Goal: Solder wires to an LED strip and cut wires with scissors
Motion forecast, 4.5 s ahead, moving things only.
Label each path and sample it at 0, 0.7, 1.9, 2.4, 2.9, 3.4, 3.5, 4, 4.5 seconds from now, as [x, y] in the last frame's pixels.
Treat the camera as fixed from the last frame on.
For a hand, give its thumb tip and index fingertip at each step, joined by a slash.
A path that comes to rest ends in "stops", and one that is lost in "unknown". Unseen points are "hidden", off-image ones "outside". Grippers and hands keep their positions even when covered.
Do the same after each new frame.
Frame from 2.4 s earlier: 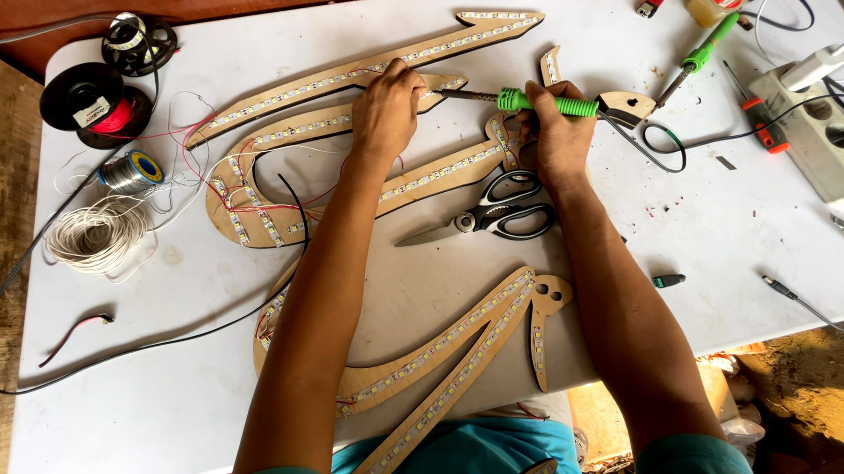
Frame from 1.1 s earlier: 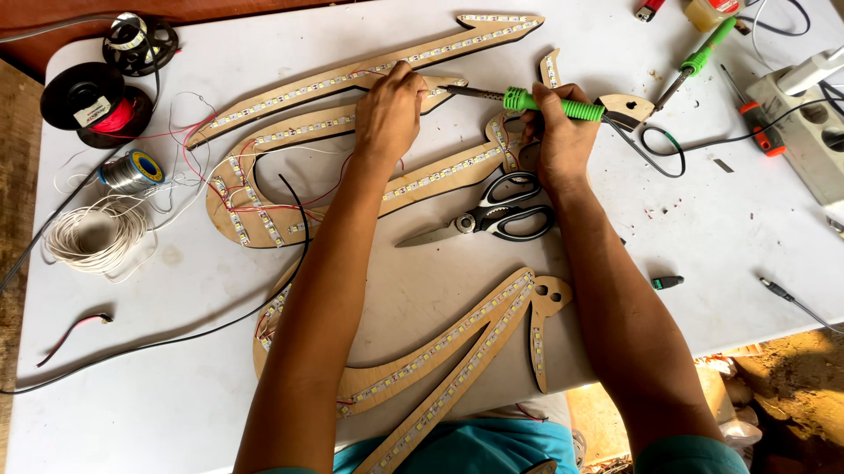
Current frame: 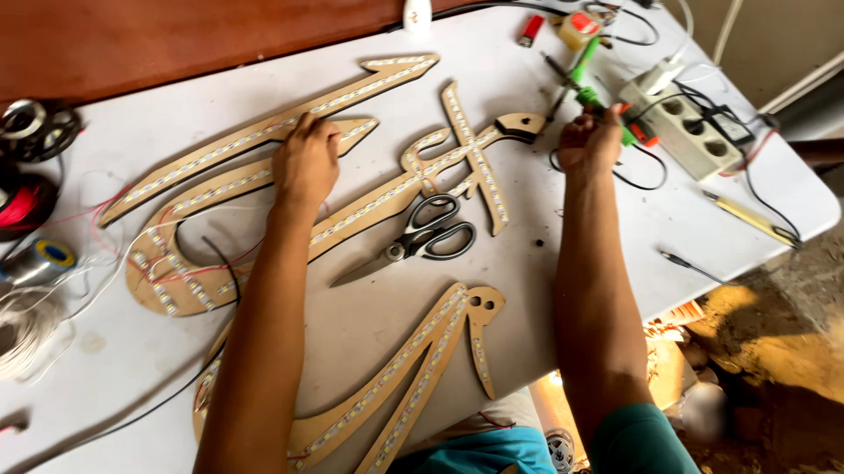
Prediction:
left hand: [336, 138]/[336, 137] [329, 136]/[327, 135] [317, 137]/[315, 134] [313, 141]/[317, 135] [319, 132]/[323, 135] [316, 132]/[321, 133] [312, 133]/[319, 127] [319, 132]/[318, 134] [309, 146]/[314, 130]
right hand: [621, 98]/[594, 102] [616, 102]/[585, 116] [342, 136]/[333, 135] [335, 136]/[331, 134] [335, 132]/[329, 133] [339, 143]/[339, 130] [339, 140]/[341, 133] [337, 135]/[336, 133] [344, 142]/[329, 136]

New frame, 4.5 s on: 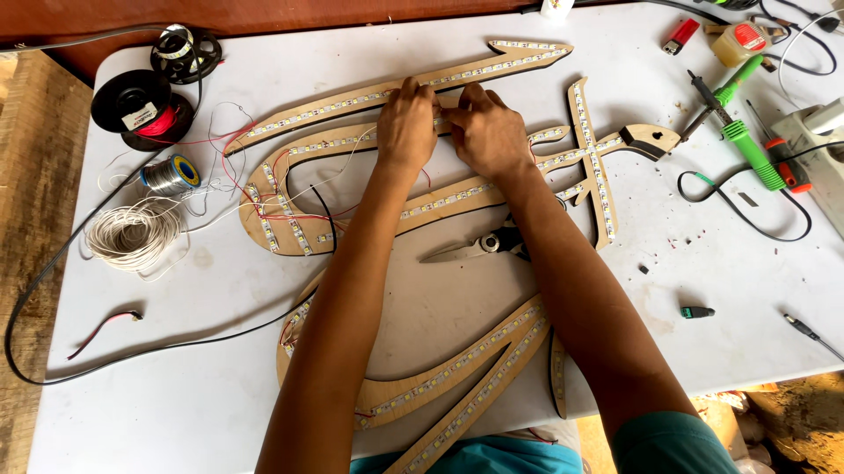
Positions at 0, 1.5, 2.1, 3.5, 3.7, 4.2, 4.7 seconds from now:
right hand: [458, 123]/[445, 114] [475, 121]/[447, 108] [473, 126]/[451, 117] [457, 127]/[446, 114] [458, 127]/[446, 114] [479, 121]/[459, 107] [475, 121]/[456, 120]

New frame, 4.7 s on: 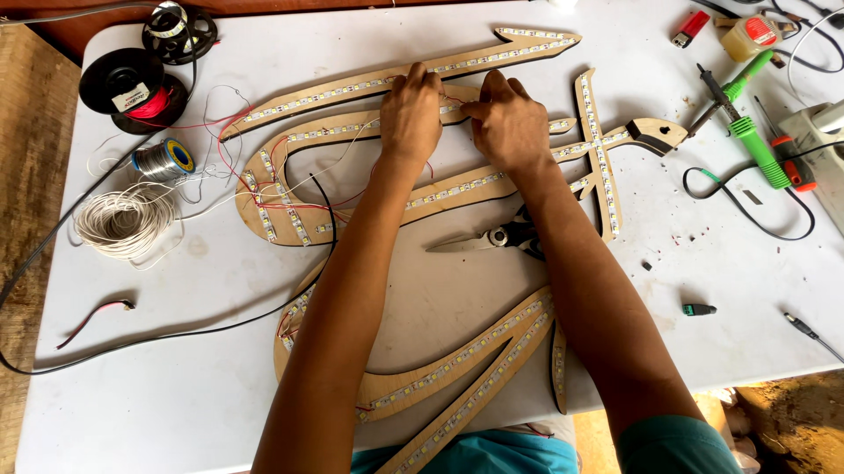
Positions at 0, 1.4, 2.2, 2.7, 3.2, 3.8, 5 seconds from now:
green soldering iron with ribbed handle: [742, 128] [742, 128] [742, 128] [742, 128] [742, 128] [769, 148] [649, 56]
right hand: [481, 112]/[461, 111] [466, 119]/[451, 109] [464, 117]/[445, 104] [463, 117]/[446, 103] [462, 116]/[440, 104] [705, 93]/[712, 96] [665, 33]/[702, 39]

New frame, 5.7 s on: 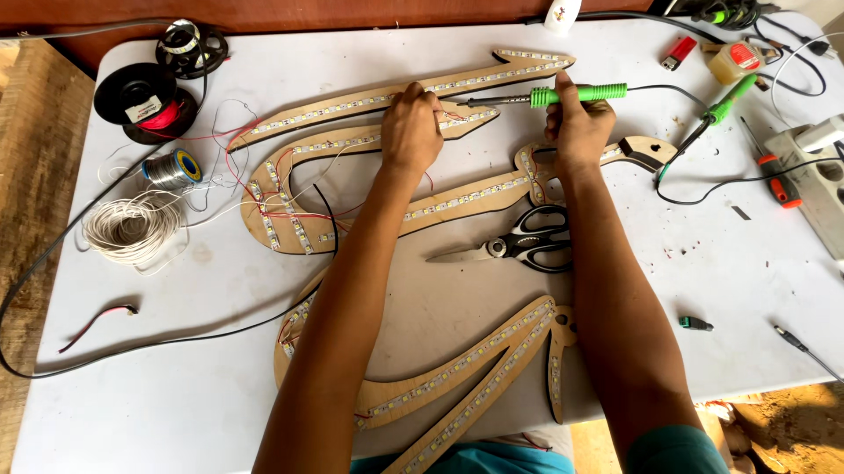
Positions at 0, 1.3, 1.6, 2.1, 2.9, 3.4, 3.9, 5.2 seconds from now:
green soldering iron with ribbed handle: [546, 96] [532, 104] stops
right hand: [560, 74]/[556, 100] [546, 79]/[542, 104] [545, 80]/[542, 106] [543, 83]/[542, 104] stops

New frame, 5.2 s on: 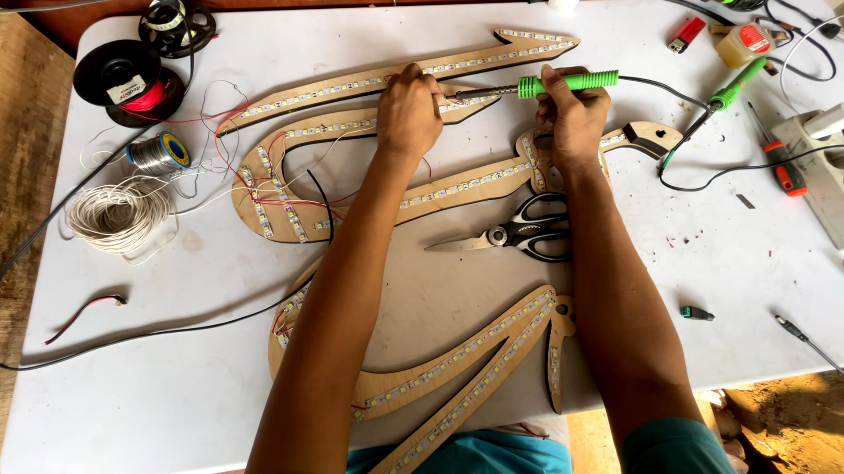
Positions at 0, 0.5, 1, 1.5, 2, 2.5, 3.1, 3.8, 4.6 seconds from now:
green soldering iron with ribbed handle: [531, 87] [537, 85] [595, 57] [775, 80] [742, 134] stops
thin red wire: [443, 96] [442, 95] [439, 93] [439, 93] [432, 94] [421, 86] [404, 74] [405, 72] [395, 74]
left hand: [429, 98]/[435, 96] [430, 99]/[436, 93] [428, 92]/[437, 93] [425, 94]/[434, 91] [423, 96]/[421, 91] [413, 88]/[416, 84] [386, 79]/[395, 81] [388, 81]/[385, 78] [371, 81]/[376, 81]
right hand: [545, 69]/[546, 85] [551, 66]/[550, 83] [629, 47]/[612, 63] [814, 90]/[781, 93] [797, 142]/[751, 137] [779, 104]/[728, 106] [437, 95]/[427, 96] [445, 90]/[432, 86] [431, 106]/[412, 88]

